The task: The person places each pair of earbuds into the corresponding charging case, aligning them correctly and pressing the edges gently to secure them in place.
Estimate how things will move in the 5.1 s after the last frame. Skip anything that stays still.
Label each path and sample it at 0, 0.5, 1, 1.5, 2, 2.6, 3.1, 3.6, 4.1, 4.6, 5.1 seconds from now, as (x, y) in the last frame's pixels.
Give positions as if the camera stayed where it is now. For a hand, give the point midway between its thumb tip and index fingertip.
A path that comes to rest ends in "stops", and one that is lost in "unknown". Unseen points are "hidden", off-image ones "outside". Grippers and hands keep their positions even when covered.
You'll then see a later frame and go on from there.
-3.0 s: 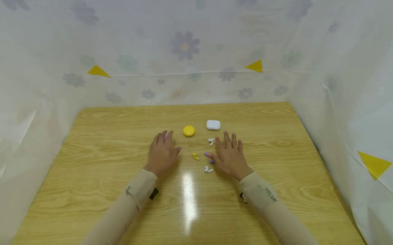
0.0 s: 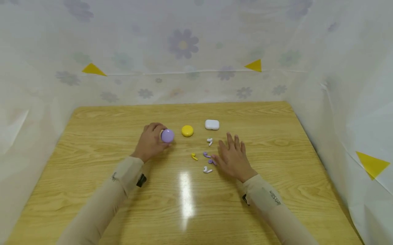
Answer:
purple earbud charging case: (167, 136) (183, 143) (199, 151) (201, 152) (205, 148) (202, 150) (202, 151) (201, 151) (202, 150) (198, 147) (197, 147)
left hand: (170, 138) (185, 143) (201, 149) (203, 150) (200, 153) (201, 153) (200, 154) (200, 154) (201, 155) (196, 151) (195, 151)
right hand: (218, 148) (210, 144) (203, 147) (204, 151) (209, 147) (206, 151) (205, 150) (206, 149) (209, 147) (214, 143) (217, 155)

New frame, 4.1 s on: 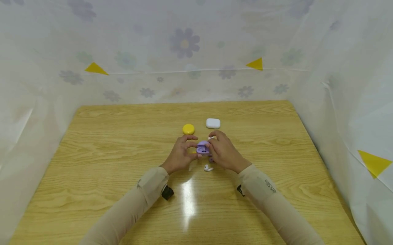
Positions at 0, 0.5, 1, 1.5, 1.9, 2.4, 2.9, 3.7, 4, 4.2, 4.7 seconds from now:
purple earbud: (211, 160) (211, 160) (211, 160) (211, 160) (211, 160) (211, 160) (211, 160) (211, 160) (212, 158) (213, 155) (215, 143)
right hand: (209, 146) (214, 142) (217, 154) (215, 159) (214, 160) (214, 160) (215, 160) (212, 159) (215, 159) (216, 155) (217, 143)

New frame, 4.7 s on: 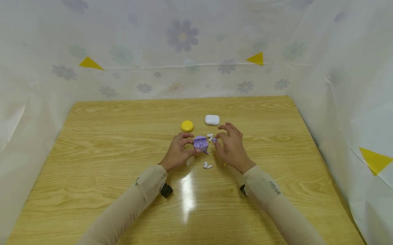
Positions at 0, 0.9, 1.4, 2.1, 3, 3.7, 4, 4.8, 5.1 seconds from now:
purple earbud: (214, 141) (200, 139) (198, 139) (198, 138) (199, 139) (198, 142) stops
right hand: (217, 141) (203, 141) (202, 140) (201, 140) (201, 141) stops

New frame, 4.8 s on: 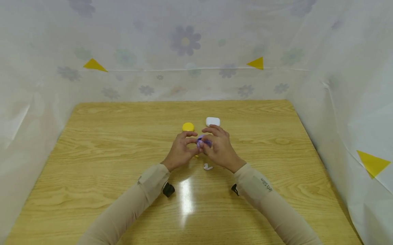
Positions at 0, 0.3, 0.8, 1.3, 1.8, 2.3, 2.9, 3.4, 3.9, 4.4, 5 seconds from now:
right hand: (202, 144) (202, 144) (204, 147) (204, 145) (208, 138) (207, 143) (206, 144) (207, 144) stops

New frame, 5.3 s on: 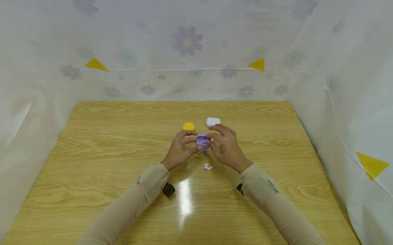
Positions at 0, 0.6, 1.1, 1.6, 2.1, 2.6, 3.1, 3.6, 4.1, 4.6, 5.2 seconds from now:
purple earbud: (206, 153) (206, 153) hidden hidden hidden hidden (211, 127) (198, 135) stops
right hand: (209, 139) (208, 149) (206, 152) (207, 150) (210, 151) (210, 149) (213, 130) (201, 136) stops

